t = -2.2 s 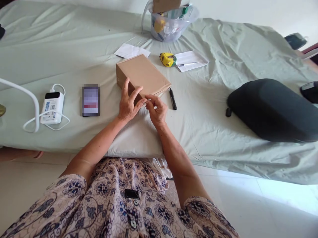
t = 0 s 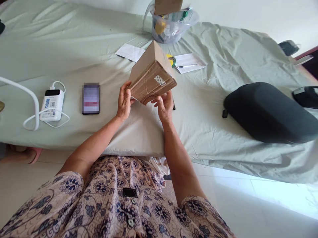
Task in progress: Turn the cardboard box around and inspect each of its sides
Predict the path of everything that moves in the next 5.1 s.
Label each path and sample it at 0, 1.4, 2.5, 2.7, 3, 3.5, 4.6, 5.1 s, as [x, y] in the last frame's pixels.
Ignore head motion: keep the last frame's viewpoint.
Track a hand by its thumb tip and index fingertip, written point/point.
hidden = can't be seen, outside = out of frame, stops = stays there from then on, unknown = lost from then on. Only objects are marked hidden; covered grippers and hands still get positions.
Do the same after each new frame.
taped brown cardboard box: [152, 74] [142, 72] [156, 79] [156, 81] [152, 84] [151, 66] [153, 69] [151, 75]
left hand: [127, 90]/[131, 82] [144, 99]/[118, 77] [145, 99]/[132, 78] [142, 101]/[132, 75] [136, 100]/[127, 72] [125, 84]/[117, 73] [133, 89]/[120, 77] [124, 84]/[122, 75]
right hand: [158, 96]/[160, 86] [141, 103]/[141, 95] [151, 103]/[164, 82] [170, 93]/[181, 80] [185, 92]/[175, 92] [169, 92]/[169, 83] [141, 103]/[143, 106] [177, 89]/[175, 88]

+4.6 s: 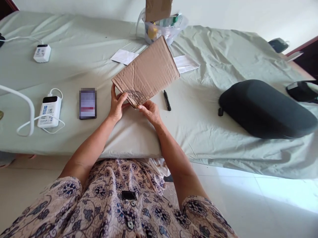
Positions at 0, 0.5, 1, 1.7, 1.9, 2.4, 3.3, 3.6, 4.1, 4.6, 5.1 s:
taped brown cardboard box: [147, 73] [145, 78] [143, 82] [140, 84] [138, 83] [146, 81] [144, 83] [139, 79] [140, 79] [138, 83] [137, 83]
left hand: [128, 93]/[116, 81] [120, 89]/[118, 80] [118, 91]/[123, 81] [111, 84]/[119, 83] [108, 83]/[119, 81] [121, 88]/[122, 82] [136, 100]/[119, 85] [126, 93]/[114, 85] [118, 90]/[114, 84] [122, 92]/[114, 87] [123, 94]/[114, 90]
right hand: [137, 106]/[140, 108] [171, 90]/[170, 90] [169, 92]/[165, 95] [165, 93]/[160, 91] [164, 94]/[158, 91] [170, 92]/[164, 91] [144, 99]/[169, 87] [156, 96]/[163, 88] [164, 95]/[161, 92] [162, 97]/[161, 96] [152, 99]/[154, 96]

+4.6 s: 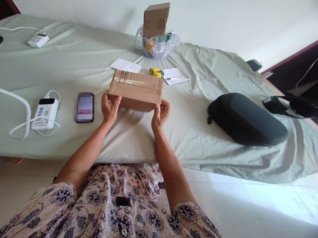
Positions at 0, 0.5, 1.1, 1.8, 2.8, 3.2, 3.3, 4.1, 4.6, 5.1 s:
left hand: [120, 97]/[112, 92] [121, 99]/[112, 95] [126, 105]/[112, 94] [120, 105]/[110, 93] [128, 102]/[111, 89] [131, 102]/[112, 93] [130, 102]/[113, 93] [113, 95]/[108, 93] [117, 102]/[114, 95] [121, 97]/[113, 95]
right hand: [157, 104]/[157, 103] [148, 105]/[150, 103] [139, 108]/[152, 103] [147, 107]/[149, 103] [144, 105]/[157, 99] [143, 104]/[156, 102] [149, 103]/[156, 102] [159, 103]/[157, 102] [164, 99]/[160, 103] [157, 99]/[155, 107]

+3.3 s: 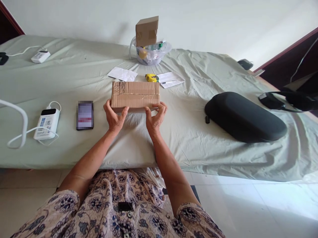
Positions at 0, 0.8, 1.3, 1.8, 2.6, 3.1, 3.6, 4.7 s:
left hand: [128, 107]/[111, 100] [111, 103]/[107, 100] [115, 108]/[112, 102] [119, 104]/[112, 102] [114, 113]/[110, 102] [115, 113]/[113, 101] [119, 106]/[110, 93] [118, 104]/[113, 94]
right hand: [146, 108]/[153, 107] [155, 107]/[154, 106] [160, 103]/[157, 107] [153, 104]/[153, 111] [152, 105]/[150, 111] [159, 105]/[155, 112] [152, 106]/[160, 96] [158, 104]/[157, 101]

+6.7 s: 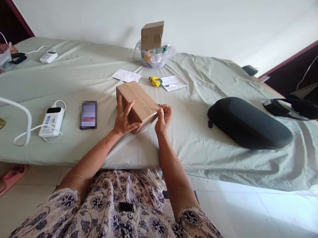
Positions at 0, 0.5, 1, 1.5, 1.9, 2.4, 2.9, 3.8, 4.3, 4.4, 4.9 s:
taped brown cardboard box: [138, 106] [137, 103] [127, 96] [128, 95] [129, 96] [135, 98] [141, 98] [139, 99] [144, 103] [142, 105] [139, 103]
left hand: [140, 127]/[132, 101] [133, 118]/[131, 103] [116, 106]/[115, 96] [117, 105]/[116, 95] [117, 104]/[115, 94] [126, 108]/[120, 96] [133, 114]/[128, 100] [140, 119]/[126, 99] [139, 122]/[130, 103] [136, 121]/[129, 102] [123, 109]/[119, 93]
right hand: [162, 109]/[160, 108] [156, 109]/[153, 108] [137, 117]/[139, 110] [138, 117]/[140, 110] [139, 118]/[140, 110] [138, 116]/[141, 113] [150, 113]/[151, 104] [140, 117]/[134, 109] [154, 108]/[158, 102] [160, 106]/[165, 100] [163, 104]/[161, 110]

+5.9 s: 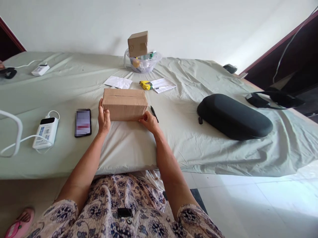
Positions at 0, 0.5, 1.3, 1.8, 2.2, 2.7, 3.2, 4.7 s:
taped brown cardboard box: [125, 104] [124, 104] [129, 101] [131, 101] [129, 101] [123, 101] [122, 102] [132, 105]
left hand: [108, 109]/[103, 99] [111, 113]/[106, 107] [121, 118]/[108, 108] [124, 118]/[112, 110] [120, 117]/[109, 109] [115, 117]/[102, 106] [125, 117]/[115, 103] [130, 120]/[124, 109]
right hand: [140, 121]/[144, 119] [138, 122]/[142, 121] [140, 119]/[145, 117] [134, 117]/[147, 110] [143, 114]/[145, 112] [136, 122]/[138, 122] [139, 115]/[140, 112] [146, 111]/[144, 104]

